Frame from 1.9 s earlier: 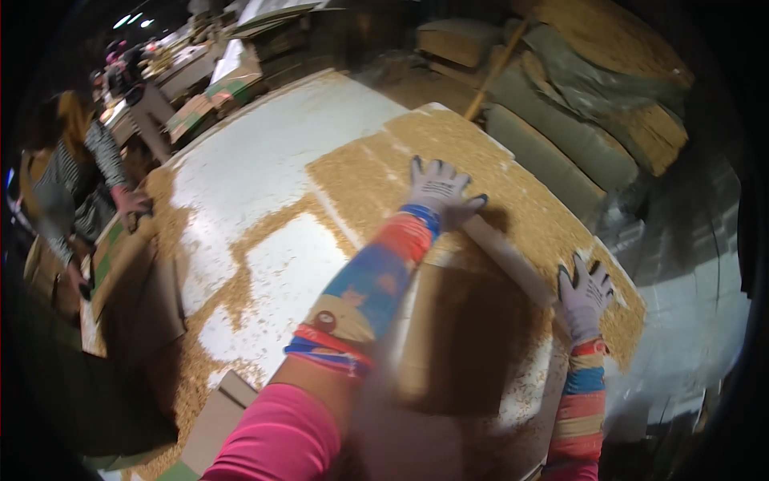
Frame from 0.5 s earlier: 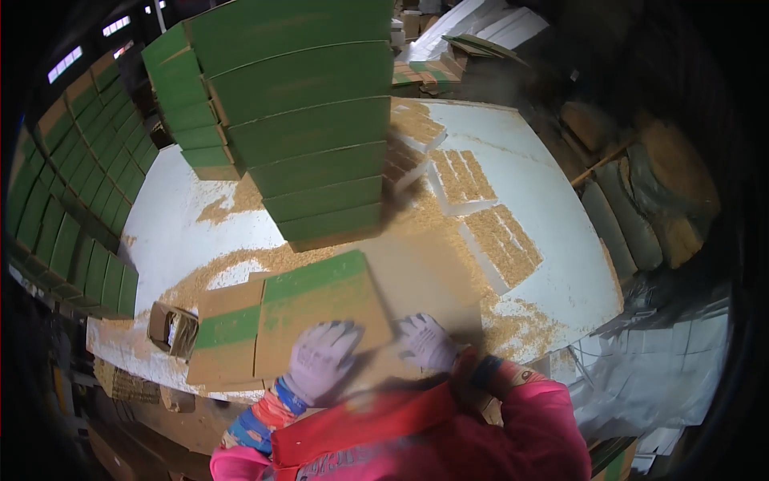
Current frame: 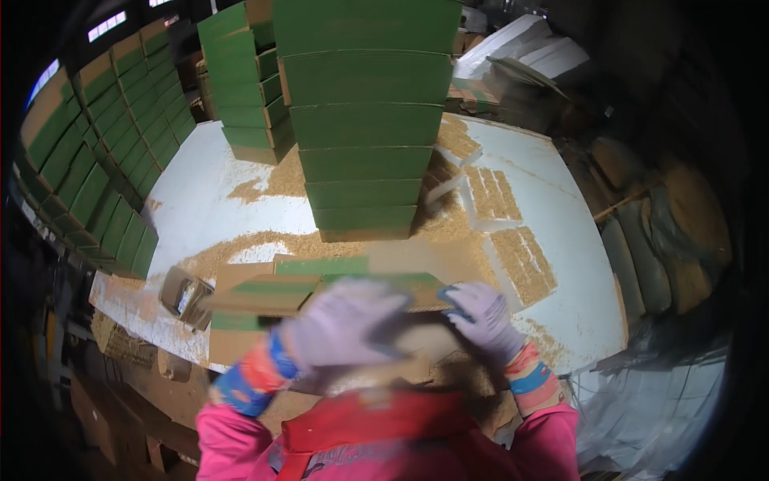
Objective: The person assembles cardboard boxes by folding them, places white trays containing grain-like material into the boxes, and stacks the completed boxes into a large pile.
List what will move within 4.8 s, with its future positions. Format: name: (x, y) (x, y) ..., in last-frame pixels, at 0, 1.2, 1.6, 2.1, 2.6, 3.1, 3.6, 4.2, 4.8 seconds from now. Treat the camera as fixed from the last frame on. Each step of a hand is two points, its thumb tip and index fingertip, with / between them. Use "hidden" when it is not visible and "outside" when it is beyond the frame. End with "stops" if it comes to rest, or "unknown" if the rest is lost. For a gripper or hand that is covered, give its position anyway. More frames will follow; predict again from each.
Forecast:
green and brown cardboard box: (330, 296) (301, 296) (311, 309) (305, 280) (295, 300) (306, 302) (315, 313) (359, 291) (350, 294)
white foam tray of husks: (520, 267) (520, 267) (520, 267) (520, 267) (515, 271) (541, 256) (315, 239) (339, 286) (330, 302)
left hand: (393, 358)/(398, 297) (280, 301)/(300, 282) (276, 309)/(212, 264) (257, 339)/(254, 322) (228, 290)/(222, 256) (244, 292)/(238, 255) (267, 268)/(262, 250) (292, 242)/(286, 230) (194, 297)/(192, 297)
right hand: (451, 321)/(447, 292) (358, 314)/(340, 285) (333, 284)/(346, 260) (366, 318)/(374, 268) (531, 252)/(550, 256) (569, 253)/(566, 245) (372, 208)/(362, 180) (345, 265)/(340, 251) (358, 315)/(361, 299)

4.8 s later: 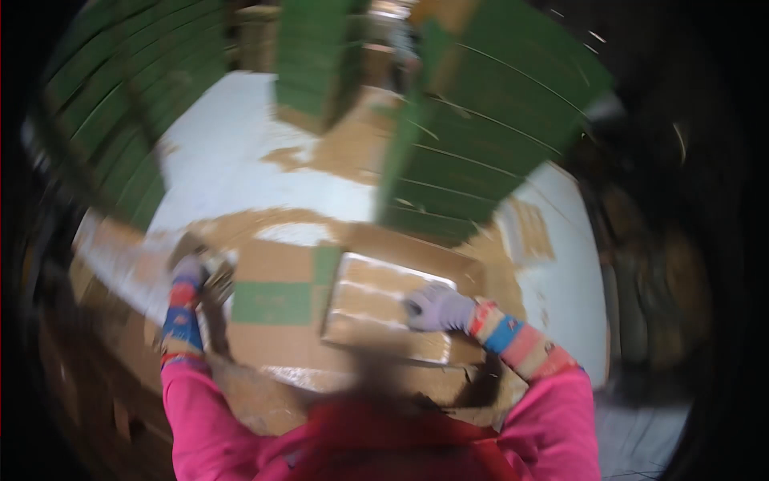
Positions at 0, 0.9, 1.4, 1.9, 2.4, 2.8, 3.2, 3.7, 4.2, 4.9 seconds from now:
green and brown cardboard box: (402, 301) (382, 305) (397, 299) (402, 303) (402, 303) (402, 303) (402, 303) (402, 303) (402, 303) (480, 286)
plain cardboard sheet: hidden (535, 274) (391, 299) (383, 286) (398, 289) (422, 320) (418, 330) (412, 279) (387, 305) (444, 294)
handful of grain husks: hidden hidden hidden hidden (302, 217) (257, 224) (349, 239) (347, 312) hidden hidden
left hand: (201, 265)/(198, 264) (325, 285)/(315, 252) (323, 310)/(315, 274) (330, 349)/(330, 344) (268, 227)/(265, 196) (278, 192)/(248, 196) (353, 252)/(363, 237) (354, 316)/(375, 284) (264, 257)/(282, 248) (424, 299)/(415, 262)
right hand: (410, 323)/(412, 307) (553, 282)/(568, 255) (390, 338)/(369, 323) (419, 322)/(415, 301) (425, 323)/(420, 302) (436, 339)/(426, 321) (427, 350)/(417, 318) (447, 322)/(443, 299) (388, 357)/(382, 338) (506, 333)/(500, 311)

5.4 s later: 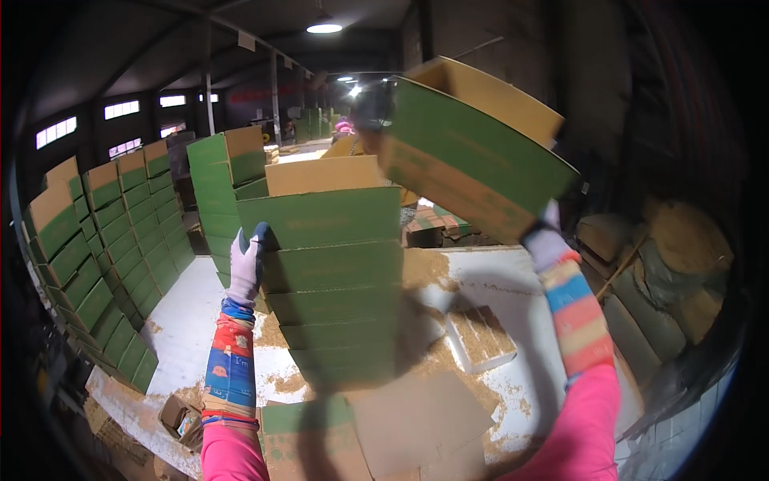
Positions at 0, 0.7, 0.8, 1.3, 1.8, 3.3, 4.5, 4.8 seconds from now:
green and brown cardboard box: (475, 150) hidden hidden hidden (314, 164) stops
green and brown cardboard box: (312, 443) (287, 455) (284, 454) (292, 433) (277, 436) (283, 437) (315, 449) (303, 465)
white foam tray of husks: (481, 338) (481, 338) (481, 338) (481, 338) (481, 338) (481, 338) (437, 408) (302, 404)
left hand: (258, 227)/(259, 220) outside/(300, 477) outside/(306, 475) (237, 426)/(251, 420) (274, 463)/(273, 437) (218, 434)/(215, 404) (262, 432)/(259, 405) (262, 419)/(257, 400)
right hand: (537, 174)/(513, 167) (353, 457)/(353, 425) outside/(327, 473) (305, 439)/(294, 405) outside/(295, 456) (443, 364)/(451, 343) (498, 398)/(489, 382) (356, 403)/(350, 371)

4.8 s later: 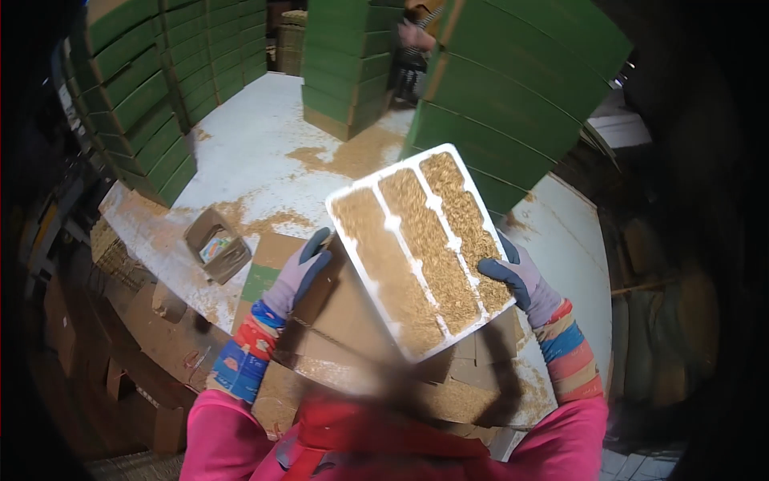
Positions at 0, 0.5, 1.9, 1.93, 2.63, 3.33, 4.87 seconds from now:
green and brown cardboard box: (554, 22) (554, 22) (554, 22) (554, 22) (554, 22) (554, 22) outside
green and brown cardboard box: (354, 322) (388, 318) (385, 307) (385, 307) (385, 307) (391, 310) outside
white foam tray of husks: (421, 250) (386, 315) (404, 324) (404, 324) (404, 324) hidden hidden
small colorful printed packet: (216, 245) (216, 245) (422, 282) (421, 282) hidden hidden hidden
plain cardboard sheet: hidden hidden (468, 325) (468, 325) (392, 286) (390, 317) hidden
tall stack of green boxes: (511, 108) (511, 108) (511, 108) (511, 108) (511, 108) (511, 108) (474, 78)
left hand: (329, 256)/(325, 230) (337, 250)/(338, 235) (401, 258)/(419, 273) (404, 267)/(417, 276) (201, 204)/(195, 196) (353, 300)/(352, 269) outside
right hand: (482, 267)/(473, 230) (425, 298)/(425, 267) (455, 360)/(479, 336) (452, 365)/(476, 339) (408, 355)/(398, 344) (420, 342)/(424, 332) (451, 216)/(457, 202)

